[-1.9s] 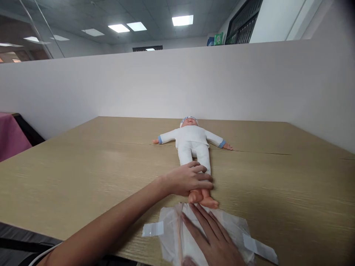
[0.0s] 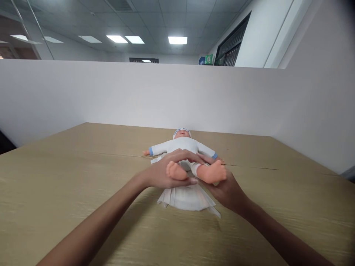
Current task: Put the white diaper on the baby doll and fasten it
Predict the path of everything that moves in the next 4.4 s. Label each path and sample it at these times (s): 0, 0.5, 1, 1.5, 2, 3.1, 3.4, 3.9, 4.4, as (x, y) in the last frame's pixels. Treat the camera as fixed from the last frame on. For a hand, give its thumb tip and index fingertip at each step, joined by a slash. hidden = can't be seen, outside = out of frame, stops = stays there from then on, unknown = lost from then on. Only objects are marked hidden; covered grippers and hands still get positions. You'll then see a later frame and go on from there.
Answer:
white diaper: (186, 192) (186, 192) (186, 192) (186, 192) (185, 186) (186, 171) (185, 171) (185, 178) (185, 179)
left hand: (197, 186)/(204, 166) (156, 203)/(174, 191) (157, 197)/(176, 192) (176, 212)/(180, 192) (171, 185)/(174, 187) (178, 153)/(180, 156) (171, 144)/(171, 145) (207, 171)/(201, 162) (206, 172)/(199, 160)
right hand: (201, 177)/(197, 159) (215, 199)/(204, 197) (216, 202)/(203, 196) (203, 213)/(195, 188) (207, 193)/(198, 189) (196, 152)/(192, 155) (210, 160)/(210, 163) (211, 174)/(217, 178) (200, 155)/(206, 163)

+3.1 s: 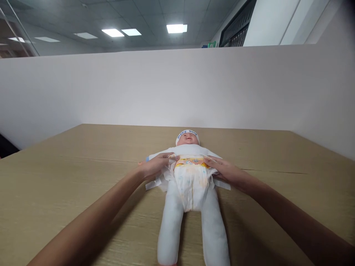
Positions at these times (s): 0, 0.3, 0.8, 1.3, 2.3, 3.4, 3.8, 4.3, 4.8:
white diaper: (191, 181) (190, 181) (191, 188) (191, 191) (188, 187) (190, 189) stops
left hand: (181, 160)/(183, 162) (172, 149)/(173, 149) (219, 183)/(211, 170) (217, 185)/(208, 167) (161, 184)/(155, 182) (178, 162)/(172, 167) (181, 170)/(178, 186) (191, 214)/(178, 212) (187, 212)/(186, 210)
right hand: (204, 157)/(199, 159) (222, 167)/(221, 168) (222, 183)/(230, 186) (208, 161)/(217, 170) (185, 167)/(189, 171) (184, 164)/(190, 166) (187, 210)/(193, 209) (203, 212)/(202, 208) (203, 221)/(198, 211)

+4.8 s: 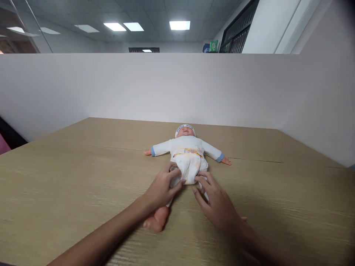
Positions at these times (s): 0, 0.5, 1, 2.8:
white diaper: (188, 167) (187, 168) (189, 170) (191, 174)
left hand: (184, 181)/(183, 181) (184, 180)/(177, 173) (186, 177)/(179, 171) (184, 169)/(182, 175)
right hand: (196, 189)/(192, 183) (195, 183)/(198, 177) (198, 181)/(198, 181) (200, 179)/(202, 178)

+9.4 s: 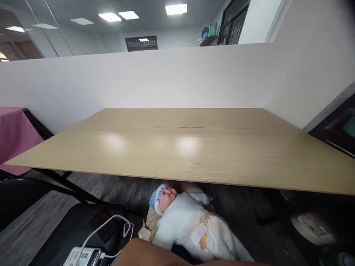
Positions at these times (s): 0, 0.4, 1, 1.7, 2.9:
white diaper: (210, 233) (208, 225) (213, 234) (209, 244) (209, 244)

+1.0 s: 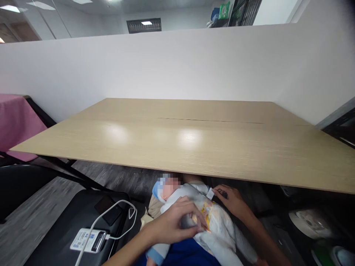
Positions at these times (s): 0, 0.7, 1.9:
white diaper: (214, 225) (210, 236) (210, 236)
left hand: (203, 237)/(204, 233) (98, 220)/(95, 218) (103, 215)/(103, 209)
right hand: (213, 192)/(211, 195) (199, 209)/(192, 202) (200, 207)/(193, 202)

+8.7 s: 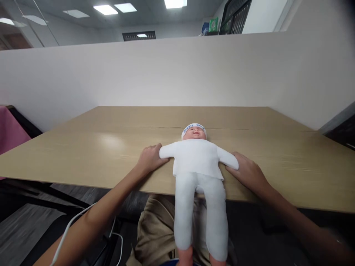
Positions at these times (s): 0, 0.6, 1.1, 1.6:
baby doll in white outfit: (197, 171) (193, 143) (190, 128) (190, 126)
left hand: (168, 158)/(161, 154) (169, 136)/(165, 133) (170, 125)/(165, 122) (162, 125)/(161, 121)
right hand: (228, 165)/(231, 163) (215, 137)/(215, 135) (207, 124)/(209, 123) unknown

